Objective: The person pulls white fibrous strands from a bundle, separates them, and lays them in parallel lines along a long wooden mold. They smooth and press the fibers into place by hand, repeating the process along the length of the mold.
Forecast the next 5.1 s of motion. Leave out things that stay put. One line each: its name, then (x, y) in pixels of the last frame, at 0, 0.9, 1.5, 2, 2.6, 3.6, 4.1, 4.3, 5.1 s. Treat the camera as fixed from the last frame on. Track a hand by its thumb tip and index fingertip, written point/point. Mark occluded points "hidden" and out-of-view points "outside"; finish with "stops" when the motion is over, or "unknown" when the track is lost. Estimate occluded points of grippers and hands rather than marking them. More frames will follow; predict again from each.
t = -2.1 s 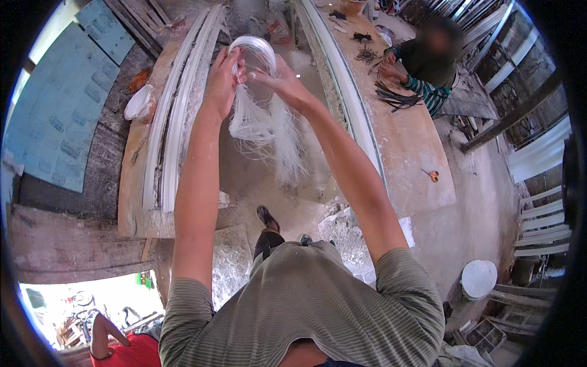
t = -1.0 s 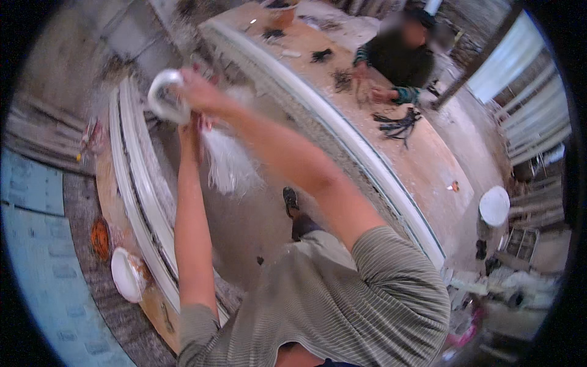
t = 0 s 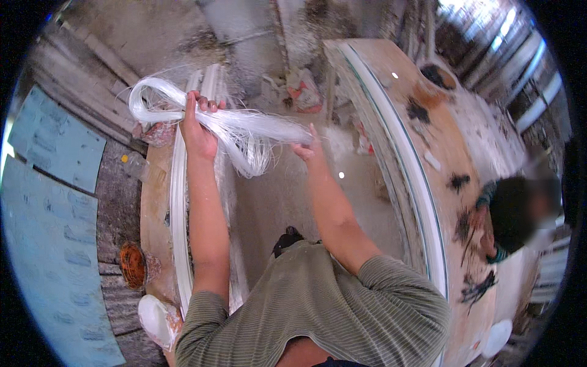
bundle of white fibers: (220, 124) (207, 109) (191, 144) (184, 206) (236, 280) (324, 303) (337, 282) (349, 293) (327, 286)
small metal scraper: (168, 218) (168, 218) (168, 218) (168, 218) (174, 221) (242, 260) (277, 259) (261, 248) (252, 255)
left hand: (190, 95)/(197, 95) (206, 96)/(210, 99) (176, 148)/(183, 144) (163, 218)/(173, 212) (243, 312)/(243, 297) (361, 334)/(347, 321) (361, 310)/(349, 297) (385, 325)/(371, 311) (353, 321)/(349, 298)
right hand: (315, 124)/(297, 126) (204, 101)/(206, 97) (198, 130)/(188, 129) (171, 171)/(172, 172) (177, 218)/(174, 219) (248, 261)/(243, 270) (279, 254)/(277, 259) (259, 245)/(257, 250) (254, 247)/(250, 256)

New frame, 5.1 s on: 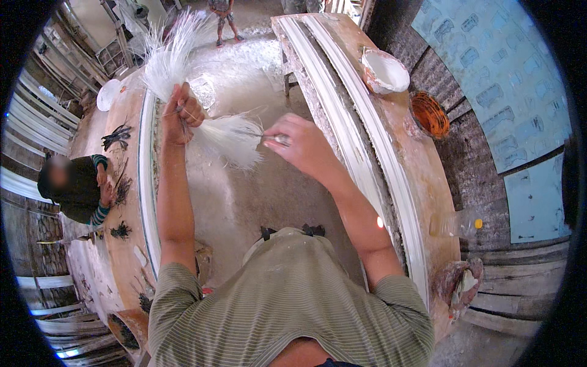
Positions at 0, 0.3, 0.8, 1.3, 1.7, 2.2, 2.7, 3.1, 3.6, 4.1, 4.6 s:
bundle of white fibers: (197, 115) (207, 118) (173, 107) (192, 120) (177, 131) (203, 142) (254, 131) (264, 138) (252, 132) (262, 140) (279, 141)
small metal scraper: (269, 137) (273, 155) (298, 154) (248, 160) (273, 150) (317, 134) (300, 129) (319, 132) (326, 150) (354, 107) (338, 116)
left hand: (174, 86)/(178, 104) (196, 93)/(199, 112) (144, 85)/(155, 92) (166, 94)/(175, 96) (140, 112)/(150, 115) (213, 107)/(206, 126) (268, 141)/(257, 133) (272, 147)/(267, 142) (235, 115)/(249, 129) (256, 121)/(247, 141) (274, 122)/(263, 140)
right hand: (272, 147)/(274, 137) (276, 161)/(276, 153) (309, 164)/(310, 155) (252, 161)/(250, 150) (280, 181)/(280, 175) (321, 143)/(324, 131) (305, 133)/(305, 126) (325, 133)/(325, 126) (334, 163)/(336, 154) (348, 123)/(354, 118) (331, 123)/(336, 120)

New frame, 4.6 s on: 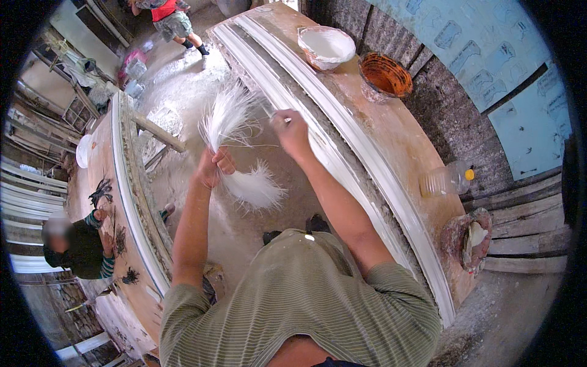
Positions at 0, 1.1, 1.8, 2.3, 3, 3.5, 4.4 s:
bundle of white fibers: (227, 156) (200, 186) (172, 163) (155, 173) (183, 119) (215, 107) (188, 109)
small metal scraper: (273, 114) (403, 136) (403, 145) stops
left hand: (218, 140)/(213, 161) (152, 193)/(169, 184) (135, 169)/(147, 162) (125, 181)/(134, 174) (161, 109)/(176, 109) (185, 115)/(212, 106) (162, 106)/(171, 100)
right hand: (275, 120)/(280, 115) (381, 129)/(387, 121) (290, 119)/(292, 112) (238, 105)/(241, 101) (200, 132)/(199, 117) (222, 108)/(223, 103) (220, 103)/(221, 90)

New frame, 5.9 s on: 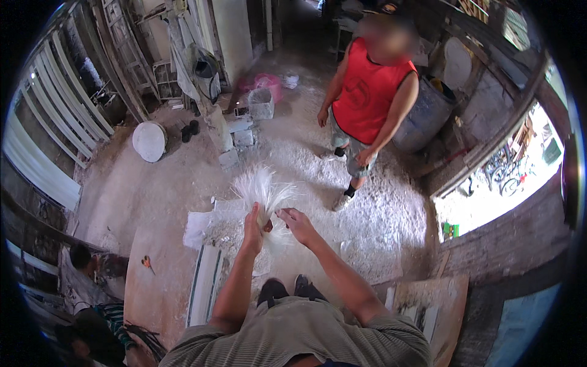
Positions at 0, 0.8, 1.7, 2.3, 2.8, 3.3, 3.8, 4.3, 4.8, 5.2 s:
bundle of white fibers: (264, 204) (268, 93) (258, 56) (257, 67) (259, 68) (262, 69) (259, 74) (256, 84) (263, 112) (266, 113)
left hand: (255, 204)/(265, 214) (261, 93)/(264, 96) (251, 56)/(250, 59) (254, 66)/(254, 68) (261, 70)/(260, 71) (259, 71)/(259, 72) (255, 77)/(254, 79) (263, 83)/(259, 85) (263, 102)/(257, 106) (265, 102)/(259, 105)
right hand: (279, 214)/(281, 217) (271, 86)/(270, 90) (265, 51)/(266, 54) (261, 62)/(261, 66) (260, 63)/(263, 66) (263, 64)/(265, 69) (263, 66)/(265, 70) (265, 80)/(269, 82) (263, 115)/(263, 109) (267, 113)/(266, 110)

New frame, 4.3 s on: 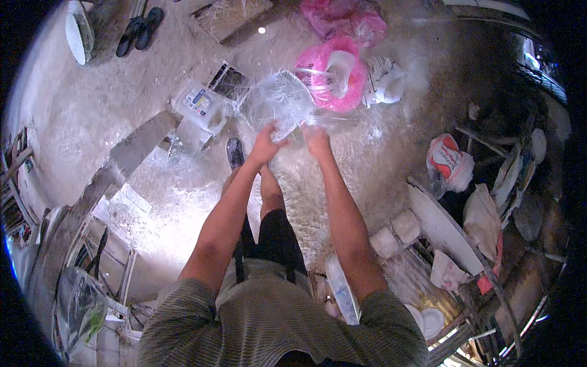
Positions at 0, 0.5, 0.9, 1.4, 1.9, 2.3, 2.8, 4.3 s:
bundle of white fibers: (280, 106) (268, 103) (272, 106) (288, 113) (358, 183) (345, 179) (135, 300) (206, 365)
left hand: (285, 138)/(277, 120) (253, 145)/(242, 131) (257, 144)/(248, 131) (283, 140)/(279, 91) (349, 165)/(350, 136) (346, 232)/(376, 187) (132, 343)/(131, 341) (219, 362)/(218, 360)
right hand: (304, 122)/(311, 126) (261, 108)/(278, 91) (277, 102)/(282, 92) (299, 127)/(296, 118) (377, 204)/(402, 173) (469, 189)/(460, 133) (194, 297)/(179, 267) (173, 361)/(172, 358)

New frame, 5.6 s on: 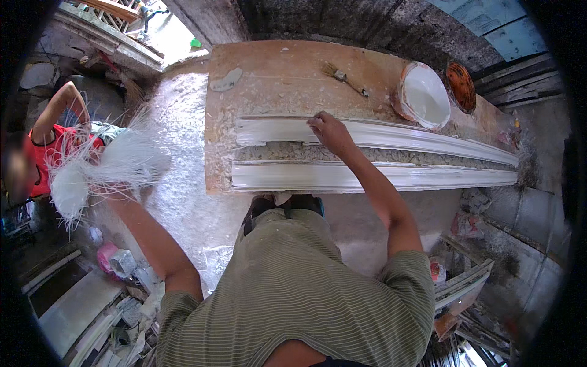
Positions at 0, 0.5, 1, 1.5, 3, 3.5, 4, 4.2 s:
bundle of white fibers: (101, 170) (82, 152) (83, 145) (116, 129) (118, 146) (110, 149) (83, 139) (122, 116)
left hand: (81, 171)/(85, 151) (73, 152)/(76, 134) (70, 147)/(73, 134) (104, 122)/(111, 110) (114, 152)/(109, 135) (93, 154)/(98, 136) (99, 128)/(95, 110) (145, 89)/(145, 73)
right hand: (313, 129)/(309, 123) (350, 131)/(347, 127) (378, 129)/(379, 126) (274, 151)/(275, 104) (285, 136)/(284, 114) (266, 150)/(263, 126) (258, 151)/(258, 128) (252, 143)/(262, 118)

